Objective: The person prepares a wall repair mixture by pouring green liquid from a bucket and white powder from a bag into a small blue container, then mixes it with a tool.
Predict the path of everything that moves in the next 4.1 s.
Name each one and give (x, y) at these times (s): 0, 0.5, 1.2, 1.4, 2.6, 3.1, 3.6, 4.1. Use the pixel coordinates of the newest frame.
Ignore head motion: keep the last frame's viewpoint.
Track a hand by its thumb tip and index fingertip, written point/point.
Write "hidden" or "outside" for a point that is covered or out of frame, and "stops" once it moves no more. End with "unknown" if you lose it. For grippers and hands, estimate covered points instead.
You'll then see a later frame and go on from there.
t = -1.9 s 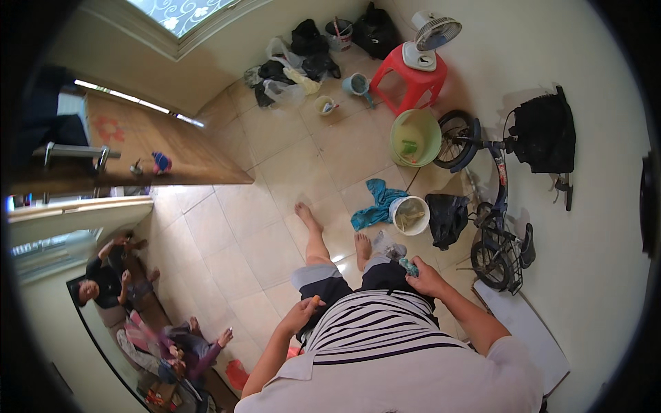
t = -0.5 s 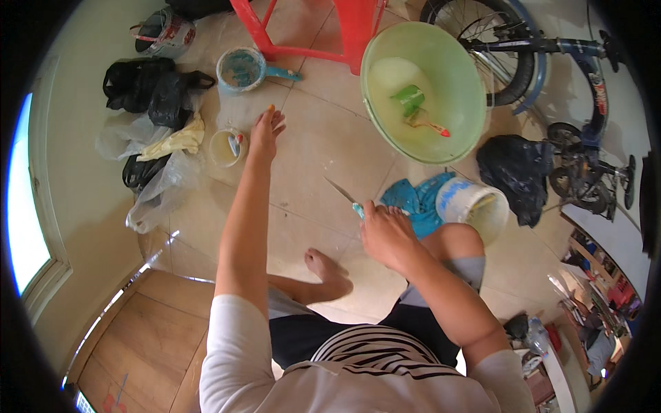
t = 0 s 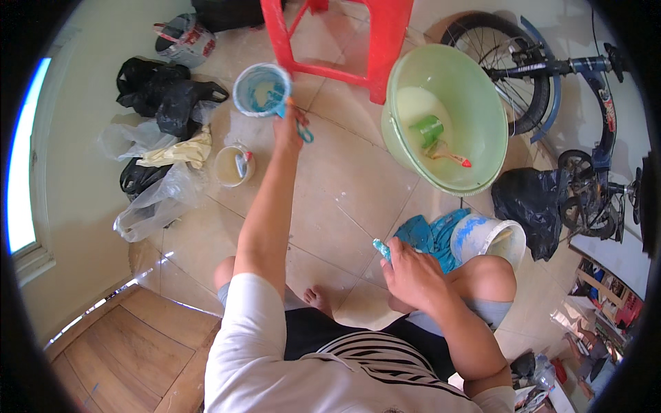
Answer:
blue plastic dipper with handle: (262, 91) (239, 134) (289, 151) (286, 157) (340, 133) (208, 158) (197, 189) (248, 165)
putty knife with teal handle: (372, 239) (374, 175) (378, 175) (383, 176) (363, 208) (363, 214) stops
left hand: (291, 100)/(293, 106) (286, 165)/(280, 161) (309, 176)/(300, 177) (312, 181)/(304, 183) (343, 120)/(344, 126) (311, 126)/(309, 133) (322, 146)/(324, 146) (382, 145)/(373, 137)
right hand: (388, 260)/(396, 251) (386, 201)/(397, 190) (391, 205)/(402, 194) (392, 205)/(403, 194) (384, 239)/(396, 231) (378, 240)/(377, 220) (362, 227)/(359, 208) (382, 181)/(378, 172)

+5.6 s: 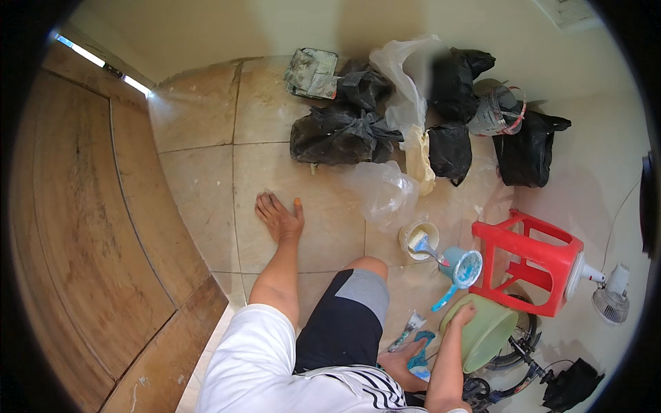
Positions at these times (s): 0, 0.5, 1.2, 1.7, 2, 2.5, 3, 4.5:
dusty black plastic bag of powder: (339, 136) (339, 136) (317, 139) (318, 144) (324, 141) (310, 140) (336, 132) (333, 137)
left hand: (296, 200)/(269, 193) (288, 207)/(262, 198) stops
right hand: (472, 300)/(470, 302) (344, 141)/(347, 108) (353, 150)/(354, 135) (348, 155)/(342, 142) (356, 135)/(362, 127) (325, 135)/(323, 120) (327, 155)/(317, 134) (388, 114)/(393, 115)

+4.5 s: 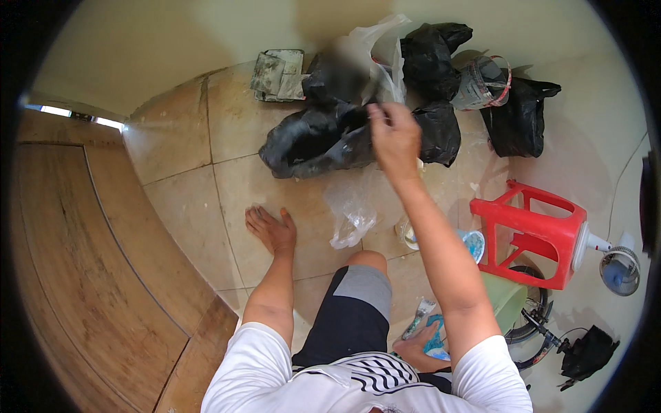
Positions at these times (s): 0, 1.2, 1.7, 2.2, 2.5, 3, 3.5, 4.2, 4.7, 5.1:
dusty black plastic bag of powder: (318, 140) (324, 149) (322, 150) (321, 152) (327, 157) (335, 165) (335, 165) (335, 165) (351, 163) (367, 225)
clear plastic bag: (354, 209) (354, 209) (354, 209) (354, 209) (354, 209) (354, 209) (394, 220) (483, 202) (476, 220) (476, 220)
right hand: (374, 108)/(380, 107) (339, 180)/(344, 181) (324, 138)/(328, 119) (332, 153)/(328, 133) (329, 171)/(331, 162) (355, 253)/(347, 232) (400, 208)/(403, 199) (494, 189)/(494, 185) (503, 191)/(510, 172) (491, 234)/(491, 216)

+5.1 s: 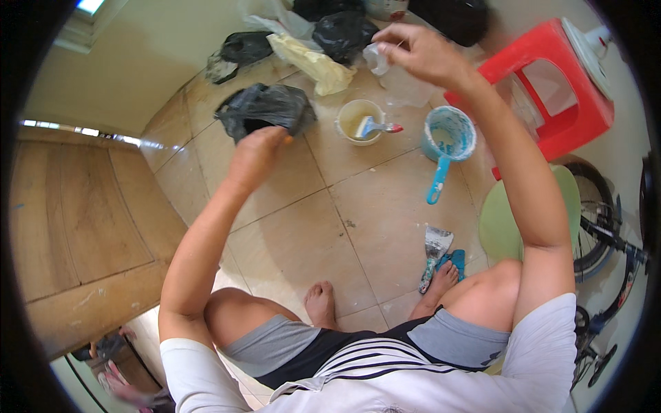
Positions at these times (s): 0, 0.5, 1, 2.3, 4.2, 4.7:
dusty black plastic bag of powder: (265, 114) (287, 188) (292, 201) (310, 191) (295, 194) (293, 181)
left hand: (281, 141)/(284, 135) (319, 234)/(307, 218) (291, 209)/(296, 202) (305, 206)/(304, 189) (288, 188)/(286, 177) (263, 174)/(258, 165)
right hand: (382, 50)/(376, 40) (316, 203)/(307, 186) (311, 204)/(310, 195) (328, 194)/(321, 187) (309, 181)/(309, 174) (306, 161)/(301, 156)

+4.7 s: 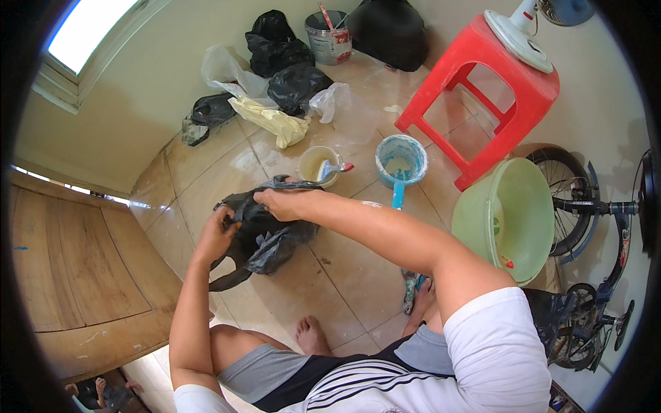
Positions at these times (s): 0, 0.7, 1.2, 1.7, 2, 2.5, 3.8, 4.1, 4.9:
dusty black plastic bag of powder: (264, 229) (272, 213) (270, 220) (265, 214) (272, 220) (269, 221) (264, 218) (232, 223) (216, 236)
left hand: (237, 226)/(231, 218) (245, 225)/(243, 213) (217, 198)/(214, 187) (221, 197)/(198, 183) (194, 191)/(213, 193) (191, 197)/(203, 195) (162, 188)/(169, 181) (173, 180)/(182, 183) unknown
right hand: (271, 210)/(267, 206) (308, 220)/(298, 213) (326, 252)/(324, 252) (312, 238)/(310, 230) (378, 239)/(393, 231) (402, 280)/(409, 262) (332, 256)/(335, 249) (298, 244)/(300, 236) (250, 205)/(246, 189)

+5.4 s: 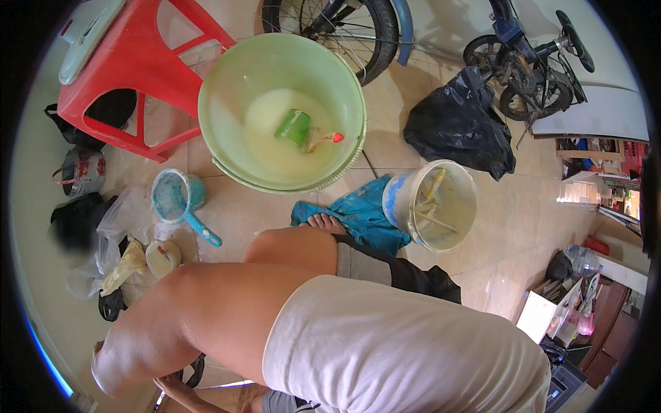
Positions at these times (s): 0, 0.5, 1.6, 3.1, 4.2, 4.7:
putty knife with teal handle: hidden hidden (106, 313) (89, 373) (92, 333) (123, 328)
dusty black plastic bag of powder: (189, 372) (191, 366) (182, 320) stops
left hand: (153, 376)/(151, 365) (153, 369)/(158, 355) (151, 357)/(157, 349) (152, 364)/(156, 360) (191, 343)/(204, 356) (192, 341)/(204, 357)
right hand: (134, 356)/(125, 349) (127, 355)/(117, 350) (118, 277)/(105, 270) (92, 338)/(86, 327) (95, 320)/(91, 308) (128, 319)/(127, 307)

